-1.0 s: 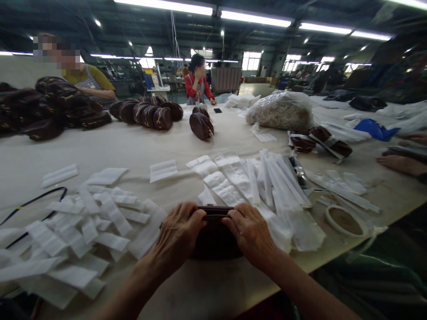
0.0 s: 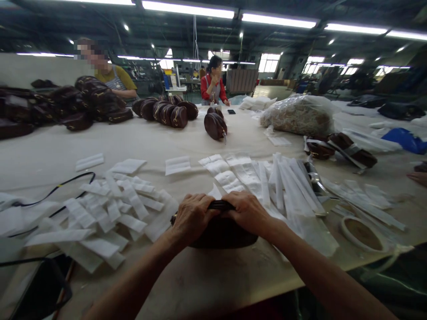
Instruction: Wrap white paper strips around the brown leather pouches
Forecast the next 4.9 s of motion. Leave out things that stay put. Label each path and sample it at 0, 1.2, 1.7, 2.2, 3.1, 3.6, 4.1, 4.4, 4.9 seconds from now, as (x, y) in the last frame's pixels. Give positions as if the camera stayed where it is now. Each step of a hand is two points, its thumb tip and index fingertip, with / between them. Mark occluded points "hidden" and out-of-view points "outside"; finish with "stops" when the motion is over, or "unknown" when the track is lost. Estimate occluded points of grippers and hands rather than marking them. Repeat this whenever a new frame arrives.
brown leather pouch: (219, 228) (215, 214) (213, 214) (221, 215) (227, 215) (230, 215) (229, 215) (227, 215) (215, 226)
short white folded strip: hidden (107, 201) (117, 192) (222, 198) (225, 200) (227, 200) (228, 197) (228, 198) (214, 207)
left hand: (214, 209)/(213, 208) (127, 218)/(141, 218) (120, 198)/(122, 192) (214, 196)/(212, 200) (215, 209)/(224, 193) (214, 207)/(223, 192) (215, 207)/(226, 193) (217, 209)/(223, 193) (210, 220)/(218, 200)
right hand: (223, 211)/(222, 207) (226, 203)/(218, 195) (227, 205)/(218, 196) (229, 208)/(234, 183) (242, 206)/(240, 211) (252, 206)/(248, 202) (251, 207)/(251, 212) (236, 211)/(235, 194) (226, 218)/(222, 202)

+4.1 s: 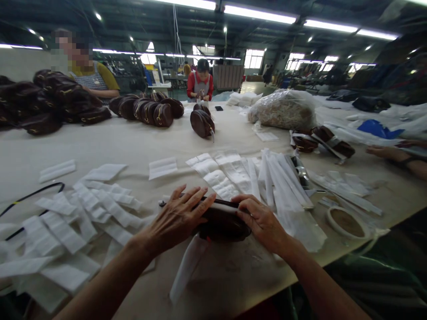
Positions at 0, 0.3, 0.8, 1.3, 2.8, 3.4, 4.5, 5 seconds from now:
brown leather pouch: (218, 221) (216, 221) (202, 237) hidden (193, 233) (196, 246) (200, 248) (202, 250)
short white folded strip: (216, 202) (216, 203) (201, 216) hidden (193, 228) hidden (198, 244) (198, 224)
long white paper strip: hidden hidden hidden hidden (250, 180) (175, 231) (198, 225) (184, 255)
left hand: (203, 214)/(214, 197) (205, 215)/(211, 198) (196, 230)/(204, 207) unknown
right hand: (241, 211)/(240, 216) (225, 217)/(223, 198) (214, 226)/(209, 208) (315, 219)/(309, 208) (230, 161)/(231, 164) (198, 219)/(193, 224) (208, 222)/(195, 208) unknown

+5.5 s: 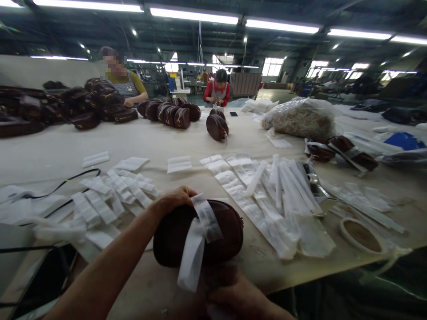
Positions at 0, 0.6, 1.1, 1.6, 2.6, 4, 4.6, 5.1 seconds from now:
left hand: (200, 211)/(204, 207) (200, 211)/(206, 210) (201, 213)/(207, 210) (194, 213)/(197, 207) (197, 276)/(207, 249) (194, 257)/(202, 248) (192, 261)/(204, 254) (191, 275)/(203, 272)
right hand: (205, 302)/(204, 299) (212, 208)/(200, 202) (214, 216)/(200, 211) (208, 212)/(206, 214) (211, 217)/(205, 218) (212, 250)/(201, 248) (215, 269)/(203, 250) (212, 267)/(206, 262)

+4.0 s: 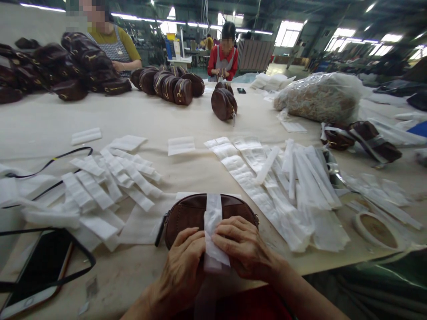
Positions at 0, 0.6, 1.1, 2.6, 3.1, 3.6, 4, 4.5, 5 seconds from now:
long folded white paper strip: (267, 165) (267, 165) (267, 165) (267, 165) (267, 165) (271, 165) (308, 245) (223, 249) (206, 249)
left hand: (204, 256)/(213, 247) (201, 259)/(215, 252) (200, 274)/(212, 269) (202, 254)/(216, 246) unknown
right hand: (225, 249)/(211, 245) (227, 269)/(213, 248) (223, 264)/(216, 259) (219, 255)/(214, 247) (259, 238)/(250, 228) (275, 160)/(266, 159) (300, 245)/(293, 245) (216, 260)/(215, 255) (211, 253)/(210, 267)

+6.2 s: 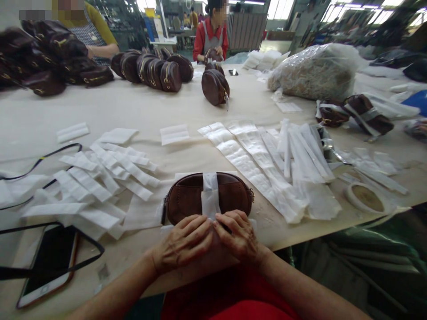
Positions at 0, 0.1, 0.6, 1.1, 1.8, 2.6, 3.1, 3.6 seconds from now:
left hand: (202, 243)/(214, 238) (200, 246)/(216, 238) (213, 229)/(215, 225) (211, 231)/(216, 227) (212, 235)/(219, 228) (206, 225)/(214, 226) (206, 219)/(206, 217) (207, 237)/(217, 227)
right hand: (221, 232)/(211, 227) (221, 232)/(211, 227) (228, 236)/(215, 228) (217, 260)/(208, 256) (225, 275)/(215, 272) (214, 222)/(209, 225) (213, 208)/(211, 217) (213, 208)/(214, 217)

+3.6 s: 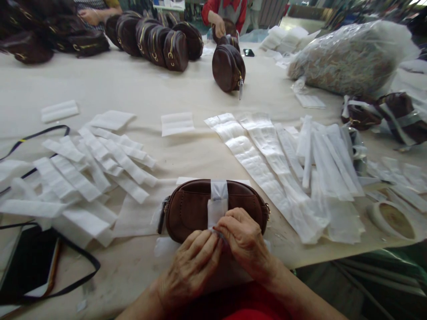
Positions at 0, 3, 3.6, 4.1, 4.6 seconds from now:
right hand: (220, 224)/(220, 234) (378, 214)/(380, 221) (220, 223)/(221, 224) (218, 216)/(215, 194) (221, 241)/(211, 233)

